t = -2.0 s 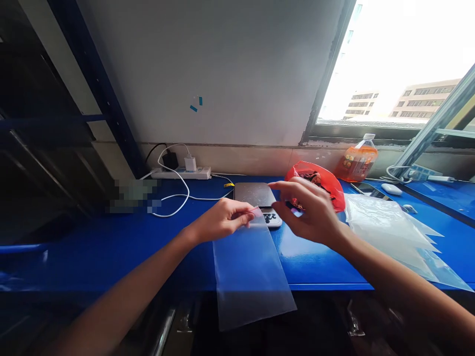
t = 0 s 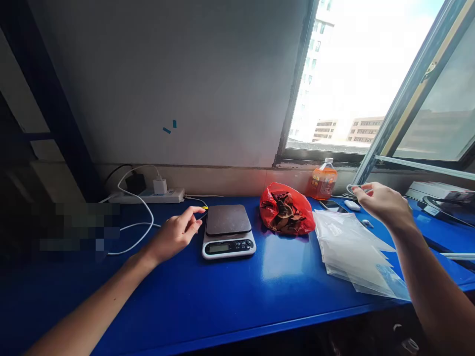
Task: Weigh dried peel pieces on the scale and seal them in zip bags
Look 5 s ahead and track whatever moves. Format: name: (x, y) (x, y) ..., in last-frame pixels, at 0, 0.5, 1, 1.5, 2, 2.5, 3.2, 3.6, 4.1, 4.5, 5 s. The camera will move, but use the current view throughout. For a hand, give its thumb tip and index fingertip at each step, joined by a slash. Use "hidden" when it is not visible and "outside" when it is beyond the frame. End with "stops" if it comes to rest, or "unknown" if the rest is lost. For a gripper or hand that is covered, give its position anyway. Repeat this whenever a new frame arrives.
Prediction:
dark dried peel piece: hidden hidden (285, 202) (253, 208) (232, 240) (215, 217) (237, 239) (238, 235) (237, 235) stops
left hand: (202, 219)/(205, 213) (196, 216)/(199, 214) (196, 219)/(198, 221) (207, 223)/(211, 222) (227, 238)/(224, 244) (208, 219)/(205, 225) (238, 239)/(234, 247) (241, 242)/(235, 244) (241, 242)/(232, 245) stops
right hand: (351, 189)/(357, 192) (286, 195)/(287, 196) (286, 202)/(285, 200) (254, 209)/(256, 202) (237, 238)/(232, 238) (251, 252)/(242, 246) (240, 236)/(237, 228) (241, 234)/(237, 226) (243, 232)/(237, 235) (240, 235)/(236, 236) (240, 235)/(242, 242)

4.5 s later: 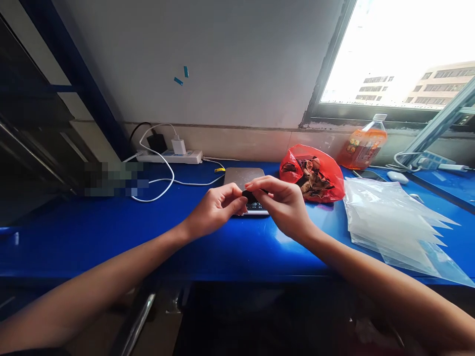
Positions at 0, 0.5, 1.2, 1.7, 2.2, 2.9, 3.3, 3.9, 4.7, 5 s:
dark dried peel piece: (249, 197) (249, 194) (234, 177) (235, 179) (233, 179) (241, 172) (239, 179) stops
left hand: (252, 203)/(244, 207) (252, 202)/(243, 206) (228, 181)/(225, 185) (229, 184)/(225, 187) (227, 182)/(224, 186) (240, 167)/(233, 177) (205, 177)/(201, 178) (215, 183)/(214, 178) stops
right hand: (253, 193)/(249, 193) (254, 193)/(255, 200) (275, 203)/(270, 198) (273, 200)/(270, 199) (274, 207)/(268, 206) (303, 174)/(299, 171) (309, 172)/(307, 171) (307, 174)/(306, 172) (306, 178)/(295, 171) (307, 192)/(300, 182)

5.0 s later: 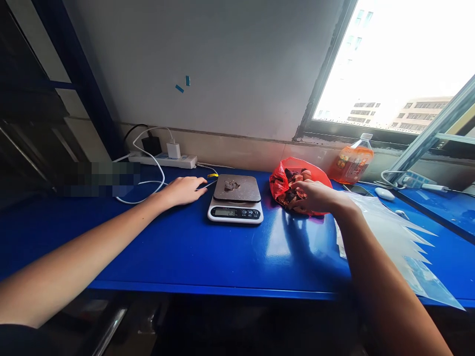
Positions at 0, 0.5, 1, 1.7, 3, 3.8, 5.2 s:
curled brown dried peel piece: hidden (304, 180) (275, 172) (238, 189) stops
tan dried peel piece: hidden hidden hidden hidden (295, 169) (247, 183) (245, 187)
right hand: (298, 203)/(292, 192) (298, 187)/(299, 183) (274, 174)/(277, 172) (269, 187)/(265, 189) (297, 168)/(296, 164) (258, 186)/(254, 182) (298, 190)/(294, 186)

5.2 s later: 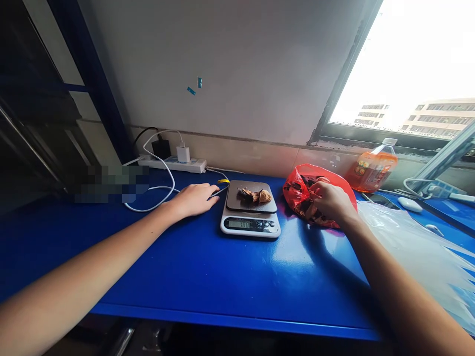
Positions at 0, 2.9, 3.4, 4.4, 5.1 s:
clear zip bag: hidden (207, 258) (209, 265) (208, 267) (207, 271)
left hand: (218, 197)/(219, 191) (227, 191)/(227, 194) (225, 200)/(226, 206) (248, 215)/(246, 219) (244, 225)/(245, 229)

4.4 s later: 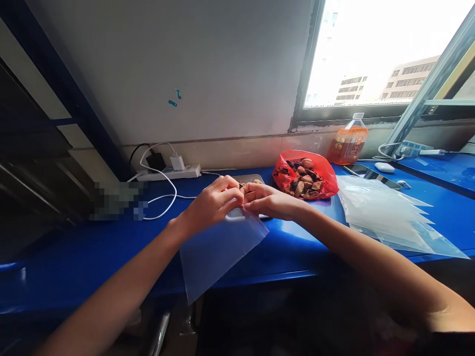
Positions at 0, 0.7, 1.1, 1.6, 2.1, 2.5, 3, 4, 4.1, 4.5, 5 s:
clear zip bag: (219, 245) (219, 250) (220, 254) (210, 234) (217, 210) (208, 207) (208, 208) (203, 202) (207, 198) (209, 199) (201, 209)
curled brown dried peel piece: (249, 186) (249, 186) (249, 186) (249, 186) (249, 186) (249, 186) hidden hidden hidden hidden (195, 212)
tan dried peel piece: (257, 182) (257, 182) (257, 182) (257, 182) (257, 182) hidden hidden (238, 183) (230, 186) (220, 186) (203, 208)
left hand: (243, 201)/(242, 205) (242, 210)/(243, 213) (240, 214)/(241, 217) (241, 215)/(244, 214) (237, 222)/(241, 180) (230, 216)/(230, 173) (237, 216)/(230, 165) (228, 209)/(219, 165) (229, 208)/(218, 163) (234, 204)/(216, 159) (213, 190)/(204, 157)
right hand: (246, 211)/(242, 199) (244, 214)/(244, 204) (248, 213)/(247, 209) (239, 240)/(235, 216) (245, 195)/(246, 185) (260, 190)/(255, 187) (238, 198)/(230, 201) (232, 182)/(231, 182) (229, 181)/(229, 183) (218, 181)/(222, 184) (220, 186)/(226, 193)

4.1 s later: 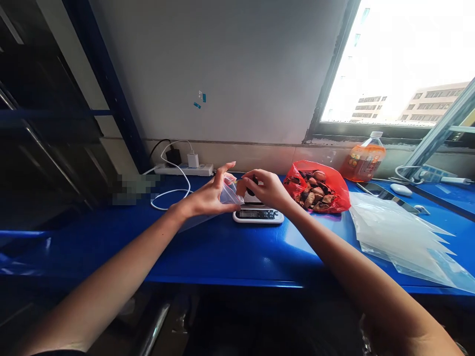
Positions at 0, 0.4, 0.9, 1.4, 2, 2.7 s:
clear zip bag: (220, 196) (222, 197) (213, 205) (224, 209) (236, 242) (232, 237)
dark dried peel piece: hidden hidden hidden (215, 230) (226, 257) (224, 251)
curled brown dried peel piece: hidden hidden (207, 207) (224, 217) (239, 243) (237, 238)
tan dried peel piece: (242, 187) (233, 185) (215, 205) (231, 222) (248, 254) (245, 249)
left hand: (239, 208)/(234, 163) (245, 205)/(233, 160) (228, 188)/(221, 157) (221, 175)/(220, 176) (245, 196)/(239, 197) (243, 195)/(238, 195)
right hand: (242, 182)/(241, 184) (232, 180)/(235, 184) (234, 186)/(239, 193) (254, 184)/(251, 171) (247, 196)/(239, 182) (243, 197)/(239, 183)

